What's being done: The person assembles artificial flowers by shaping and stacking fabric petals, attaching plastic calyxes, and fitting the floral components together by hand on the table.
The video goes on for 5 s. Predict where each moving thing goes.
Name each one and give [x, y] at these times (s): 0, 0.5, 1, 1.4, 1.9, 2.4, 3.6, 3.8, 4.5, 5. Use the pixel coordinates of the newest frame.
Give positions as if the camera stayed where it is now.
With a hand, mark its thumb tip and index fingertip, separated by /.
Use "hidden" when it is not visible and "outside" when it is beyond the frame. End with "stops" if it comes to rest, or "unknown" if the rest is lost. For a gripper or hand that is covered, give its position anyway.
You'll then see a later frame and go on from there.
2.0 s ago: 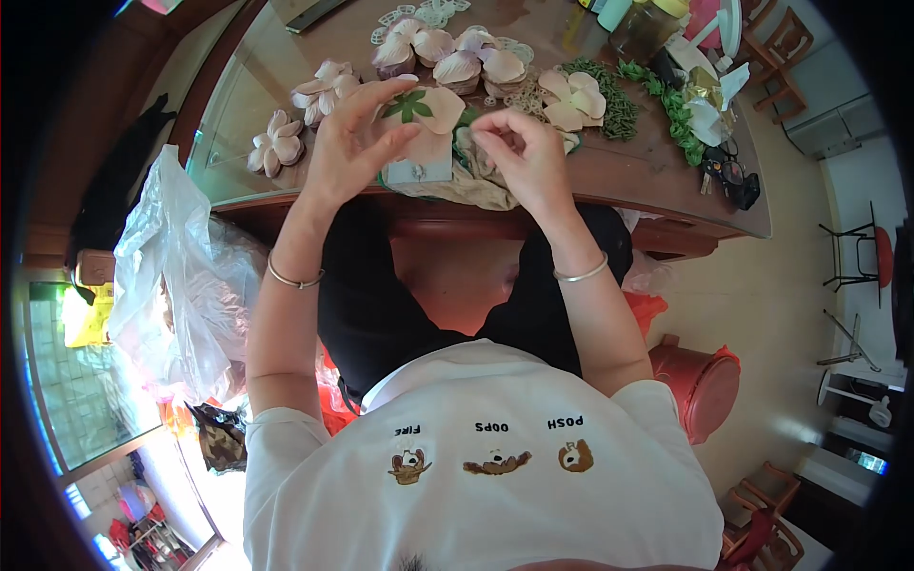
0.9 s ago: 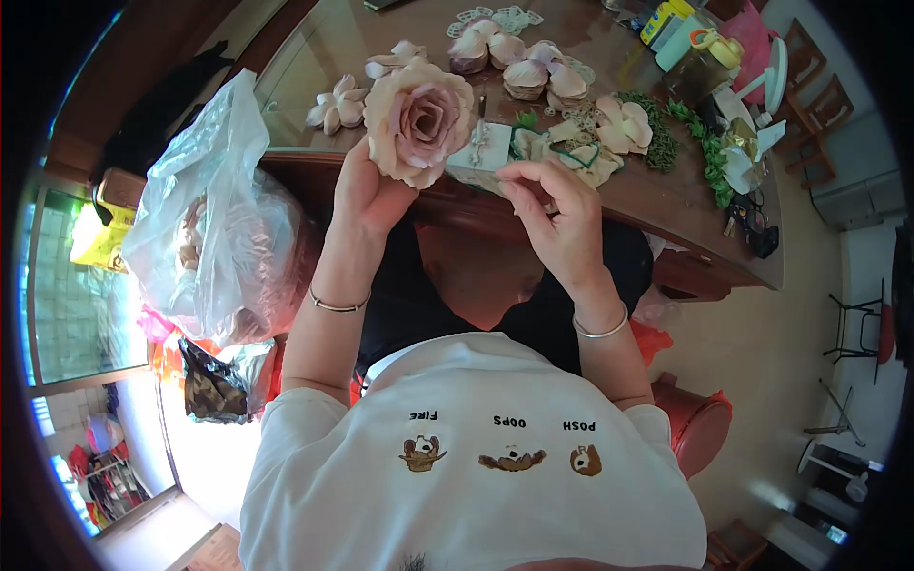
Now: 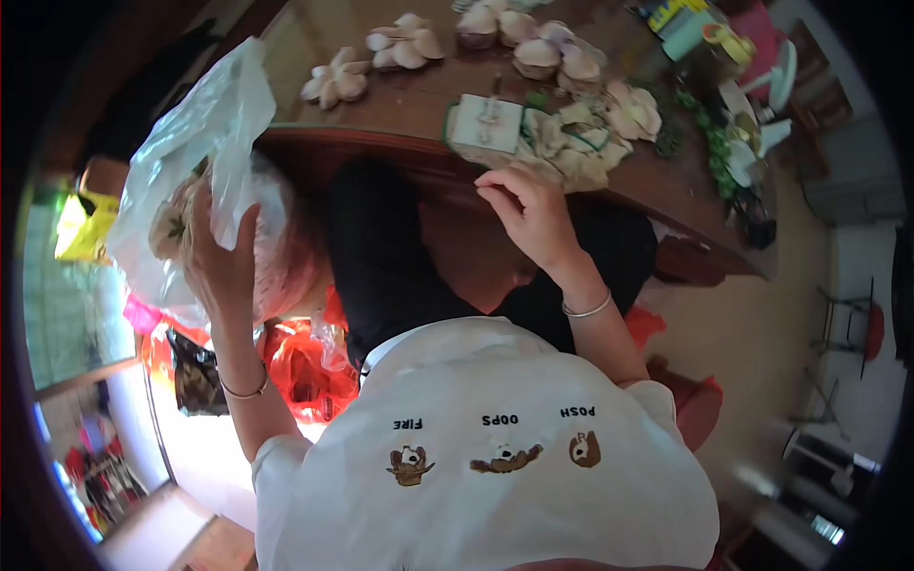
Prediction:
left hand: [240, 210]/[214, 181] [205, 172]/[187, 151] [349, 180]/[340, 159] [460, 218]/[470, 206] [468, 228]/[477, 217] [475, 221]/[485, 210] [503, 85]/[504, 70] [503, 85]/[504, 71] [493, 93]/[492, 84] [485, 91]/[491, 91]
right hand: [494, 191]/[489, 185] [570, 177]/[572, 163] [566, 180]/[568, 163] [623, 178]/[625, 169] [671, 158]/[673, 153] [671, 155]/[673, 152] [517, 49]/[506, 44] [518, 50]/[505, 45] [559, 81]/[553, 69] [592, 120]/[590, 113]

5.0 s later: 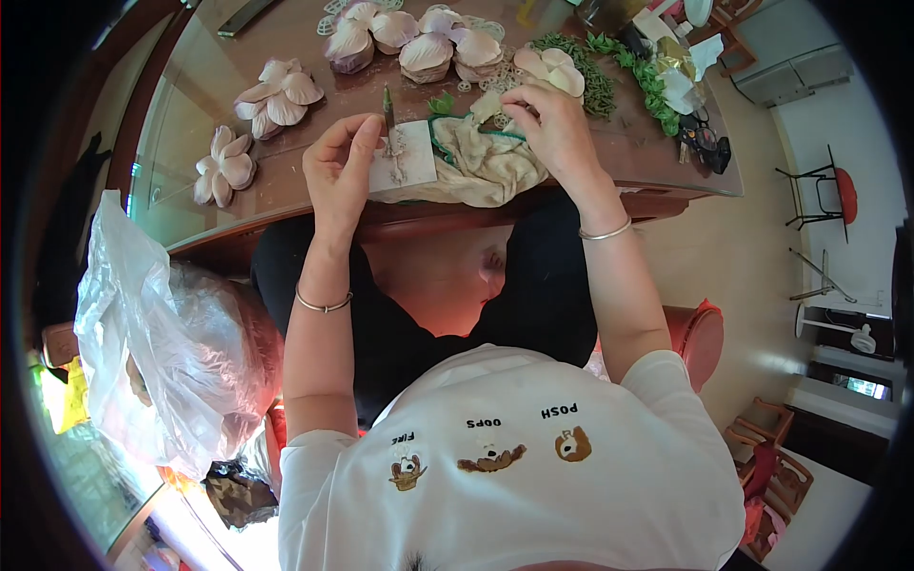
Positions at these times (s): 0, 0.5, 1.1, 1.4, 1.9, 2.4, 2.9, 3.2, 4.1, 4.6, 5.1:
small pale pink fabric petal layer: hidden hidden [214, 172] [214, 172] [189, 169] [267, 176] [336, 209] [364, 204] [384, 92] [382, 96] [388, 113]
left hand: [378, 128]/[384, 123] [321, 137]/[327, 129] [221, 228]/[230, 223] [233, 219]/[229, 212] [243, 188]/[223, 171] [276, 216]/[258, 199] [316, 215]/[324, 209] [341, 212]/[346, 205] [364, 91]/[376, 100] [364, 88]/[377, 98] [375, 101]/[384, 105]
right hand: [510, 110]/[505, 103] [413, 148]/[413, 142] [233, 172]/[228, 161] [232, 165]/[235, 162] [206, 154]/[203, 155] [297, 178]/[286, 169] [357, 240]/[342, 231] [397, 196]/[391, 181] [402, 72]/[401, 89] [398, 72]/[410, 100] [395, 84]/[397, 104]

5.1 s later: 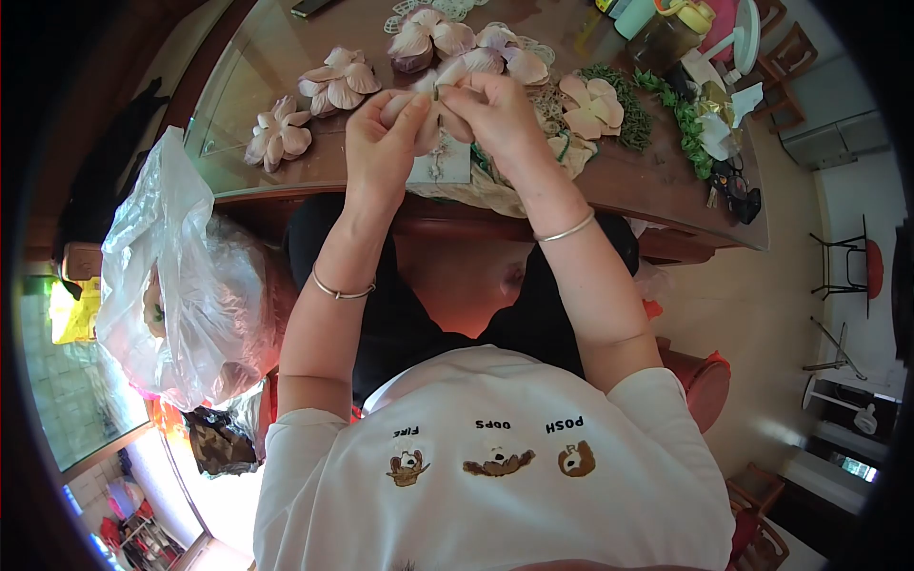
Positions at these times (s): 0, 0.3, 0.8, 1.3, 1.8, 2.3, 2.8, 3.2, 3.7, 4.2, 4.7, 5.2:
small translucent plastic calyx ring: hidden hidden hidden hidden hidden [491, 103] [460, 110] [465, 109] [468, 104] [427, 93] stops
left hand: [424, 100]/[431, 105] [409, 113]/[422, 112] [392, 115]/[412, 112] [384, 132]/[398, 131] [381, 136]/[398, 134] [441, 129]/[423, 85] [463, 128]/[452, 87] [464, 126]/[460, 98] [464, 119]/[461, 103] [458, 119]/[457, 103] stops
right hand: [443, 88]/[442, 106] [451, 94]/[446, 107] [465, 93]/[445, 91] [530, 106]/[525, 93] [519, 107]/[515, 100] [500, 109]/[499, 99] [469, 121]/[467, 109] [473, 121]/[471, 110] [475, 114]/[471, 101] [445, 97]/[435, 82] [443, 101]/[436, 95] [440, 99]/[441, 95]

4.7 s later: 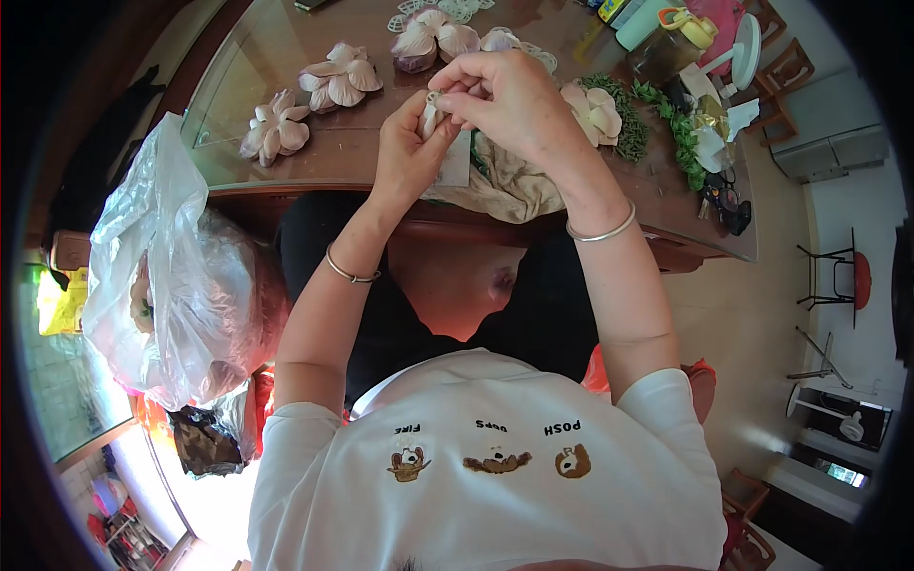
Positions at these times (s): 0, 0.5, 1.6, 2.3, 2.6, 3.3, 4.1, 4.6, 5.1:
small pale pink fabric petal layer: [430, 117] [430, 118] [435, 118] [435, 120] [433, 117] [433, 125] [439, 127] [445, 129] [447, 122]
left hand: [458, 125]/[460, 106] [460, 124]/[462, 107] [462, 125]/[462, 110] [461, 125]/[463, 109] [467, 130]/[460, 113] [426, 112]/[430, 96] [443, 107]/[438, 95] stops
right hand: [450, 103]/[443, 97] [447, 101]/[447, 97] [449, 93]/[449, 84] [442, 110]/[443, 104] [451, 116]/[444, 110] [504, 179]/[493, 171] [471, 133]/[451, 141] [473, 125]/[460, 128] [465, 128]/[470, 108]

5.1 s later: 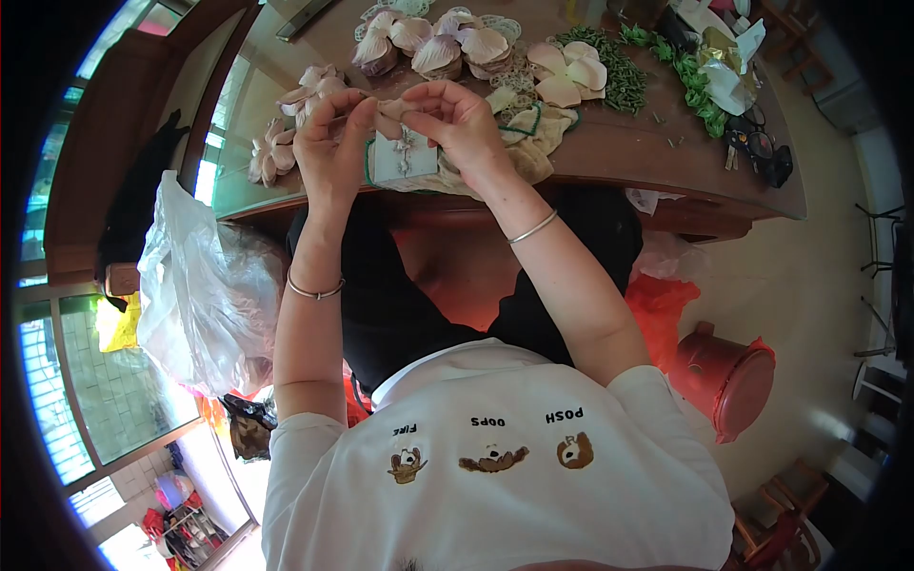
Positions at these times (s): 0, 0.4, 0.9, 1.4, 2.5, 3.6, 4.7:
left hand: [370, 108]/[365, 97] [370, 107]/[367, 97] [368, 108]/[364, 99] [369, 108]/[366, 99] [396, 131]/[384, 102] [343, 151]/[341, 138] [294, 117]/[298, 115]
right hand: [406, 118]/[406, 98] [403, 130]/[400, 105] [414, 137]/[414, 129] [399, 135]/[404, 136] [417, 115]/[414, 110] [456, 164]/[455, 155] [309, 93]/[304, 89]

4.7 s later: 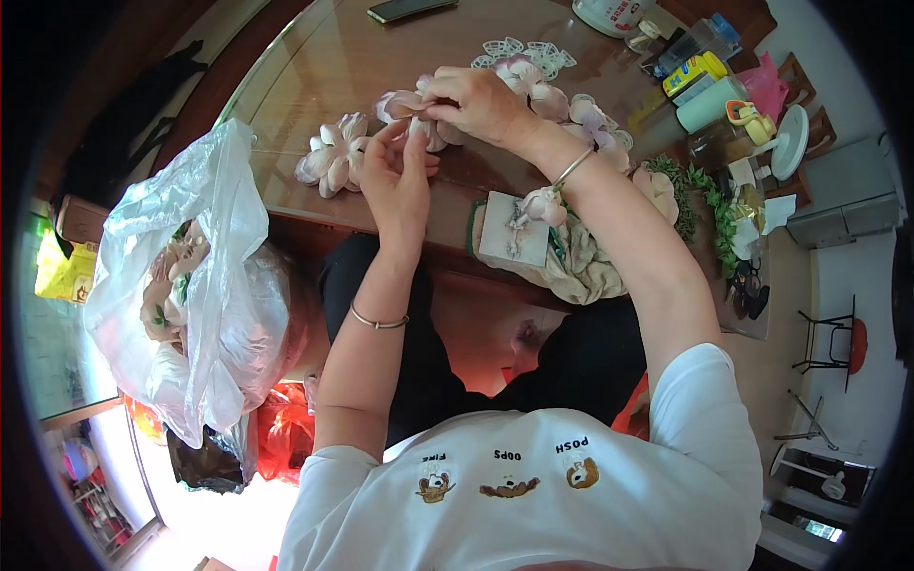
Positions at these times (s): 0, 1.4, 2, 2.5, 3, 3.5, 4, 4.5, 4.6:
large pale pink fabric petal layer: [410, 106] [539, 79] [545, 271] [564, 290] [581, 209] [554, 203] [551, 208] stops
left hand: [421, 136]/[419, 133] [424, 146]/[414, 140] [515, 261]/[530, 257] [557, 290]/[555, 283] [557, 190]/[558, 191] [539, 182]/[541, 188] [509, 178]/[520, 184] [490, 181]/[506, 193] [489, 184]/[502, 198]
right hand: [432, 111]/[429, 102] [562, 69]/[554, 61] [570, 255]/[563, 251] [577, 274]/[569, 266] [593, 188]/[586, 185] [566, 177]/[559, 172] [564, 188]/[557, 182] [581, 211]/[572, 198] [581, 214]/[574, 205]

